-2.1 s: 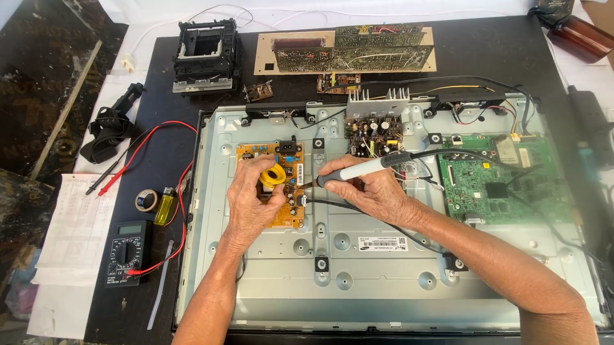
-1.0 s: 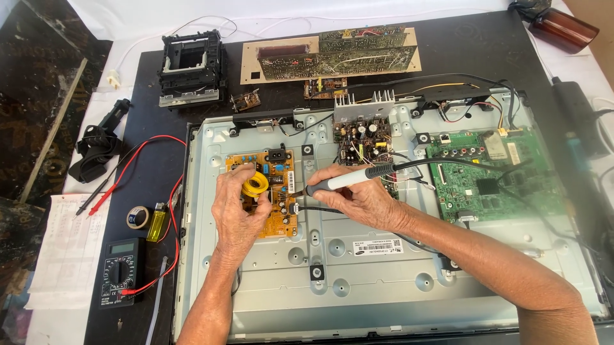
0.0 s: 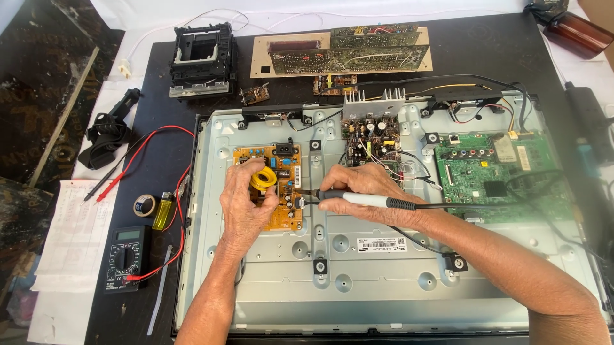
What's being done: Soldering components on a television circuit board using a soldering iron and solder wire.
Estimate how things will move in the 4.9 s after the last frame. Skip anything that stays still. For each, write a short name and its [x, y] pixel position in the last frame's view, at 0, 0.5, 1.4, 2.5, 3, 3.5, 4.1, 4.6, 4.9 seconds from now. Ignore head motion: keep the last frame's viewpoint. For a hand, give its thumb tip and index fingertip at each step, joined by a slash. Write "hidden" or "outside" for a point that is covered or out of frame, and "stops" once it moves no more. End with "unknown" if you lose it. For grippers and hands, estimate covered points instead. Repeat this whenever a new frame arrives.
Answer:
white and grey soldering iron: [361, 199] [363, 199] [366, 201] [367, 192] [369, 194] [371, 192] [368, 192] stops
right hand: [325, 201]/[326, 188] [326, 200]/[328, 189] [327, 205]/[326, 194] [330, 194]/[327, 186] [332, 195]/[328, 188] [335, 191]/[330, 183] [333, 193]/[330, 185] stops

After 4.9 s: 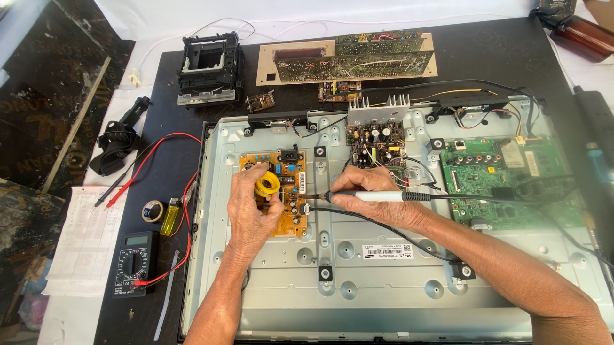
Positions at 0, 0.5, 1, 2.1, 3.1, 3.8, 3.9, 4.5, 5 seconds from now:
yellow solder wire spool: [268, 185] [267, 185] [270, 183] [274, 179] [268, 182] [260, 179] [262, 179] [258, 177] [337, 189]
white and grey soldering iron: [371, 196] [375, 197] [378, 195] [374, 196] [376, 195] [386, 188] [400, 177] [552, 170] [553, 181]
left hand: [272, 194]/[266, 170] [271, 196]/[268, 171] [272, 193]/[272, 169] [272, 188]/[274, 166] [271, 191]/[269, 166] [268, 184]/[256, 166] [270, 185]/[258, 166] [263, 183]/[255, 167] [338, 197]/[344, 183]
right hand: [335, 197]/[332, 191] [337, 192]/[334, 186] [339, 191]/[337, 187] [335, 195]/[332, 190] [340, 191]/[337, 187] [343, 203]/[338, 181] [357, 190]/[351, 170] [493, 174]/[502, 153] [503, 171]/[508, 159]

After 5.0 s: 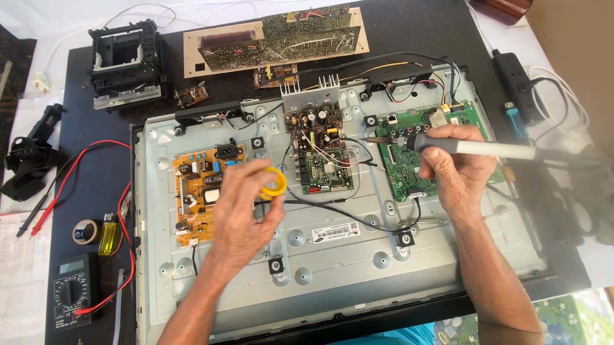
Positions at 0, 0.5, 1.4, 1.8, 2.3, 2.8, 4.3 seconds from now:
yellow solder wire spool: [272, 183] [293, 178] [291, 178] [285, 176] [288, 176] [289, 175] [309, 167]
white and grey soldering iron: [470, 148] [455, 161] [409, 162] [400, 169] [398, 172] [398, 170] [408, 160]
left hand: [276, 191]/[278, 176] [296, 189]/[300, 183] [295, 187]/[296, 178] [288, 185]/[289, 164] [285, 184]/[292, 164] [288, 183]/[292, 163] [304, 175]/[317, 152]
right hand: [428, 143]/[432, 131] [409, 157]/[419, 142] [370, 168]/[372, 152] [362, 174]/[365, 161] [358, 177]/[359, 166] [358, 175]/[359, 164] [371, 165]/[372, 158]

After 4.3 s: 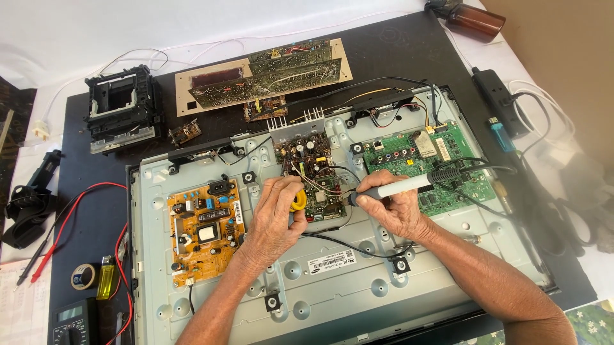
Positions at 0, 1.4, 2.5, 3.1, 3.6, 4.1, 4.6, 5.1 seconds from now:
yellow solder wire spool: [298, 200] [298, 202] [304, 216] [306, 222] [308, 224] [299, 206] [279, 190] [279, 189]
left hand: [294, 207]/[304, 186] [295, 210]/[303, 185] [307, 224]/[312, 208] [309, 229]/[316, 217] [310, 232]/[319, 219] [304, 214]/[303, 195] [284, 195]/[280, 178] [285, 195]/[279, 178]

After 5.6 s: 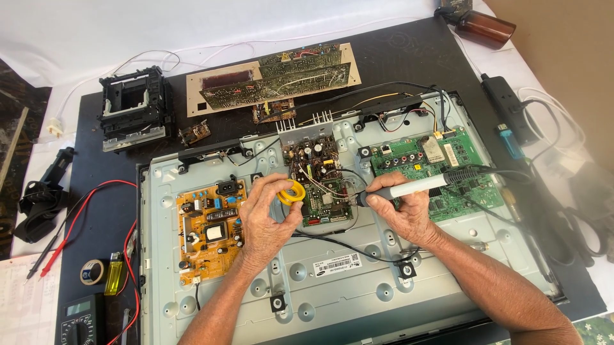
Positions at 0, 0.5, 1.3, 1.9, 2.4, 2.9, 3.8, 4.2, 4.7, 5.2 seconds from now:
yellow solder wire spool: [291, 193] [289, 194] [281, 187] [289, 157] [281, 159] [286, 147] [308, 157] [320, 155] stops
white and grey soldering iron: [405, 189] [402, 190] [416, 184] [394, 131] [371, 144] [372, 148] [394, 131] [393, 129] [387, 133] [386, 134]
left hand: [296, 199]/[292, 182] [296, 198]/[290, 185] [287, 196]/[273, 171] [297, 168]/[282, 135] [288, 169]/[273, 140] [292, 157]/[280, 127] [312, 167]/[308, 137] [325, 164]/[321, 137] [322, 164]/[316, 138] [325, 162]/[319, 134]
right hand: [369, 194]/[370, 187] [368, 195]/[368, 188] [376, 187]/[376, 180] [352, 139]/[354, 130] [332, 148]/[336, 136] [333, 151]/[337, 138] [357, 136]/[360, 134] [361, 134]/[363, 135] [355, 136]/[359, 135] [354, 139]/[358, 138]

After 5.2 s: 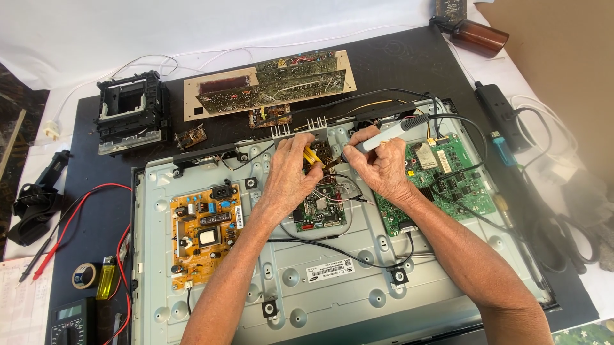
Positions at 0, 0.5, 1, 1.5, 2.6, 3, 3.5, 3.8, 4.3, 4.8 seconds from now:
left hand: [318, 167]/[313, 139] [323, 161]/[318, 133] [323, 166]/[320, 136] [323, 162]/[319, 134] [324, 164]/[321, 138] [321, 171]/[318, 145] [318, 176]/[320, 155] [318, 178]/[321, 158] [319, 181]/[321, 161] [320, 181]/[315, 153]

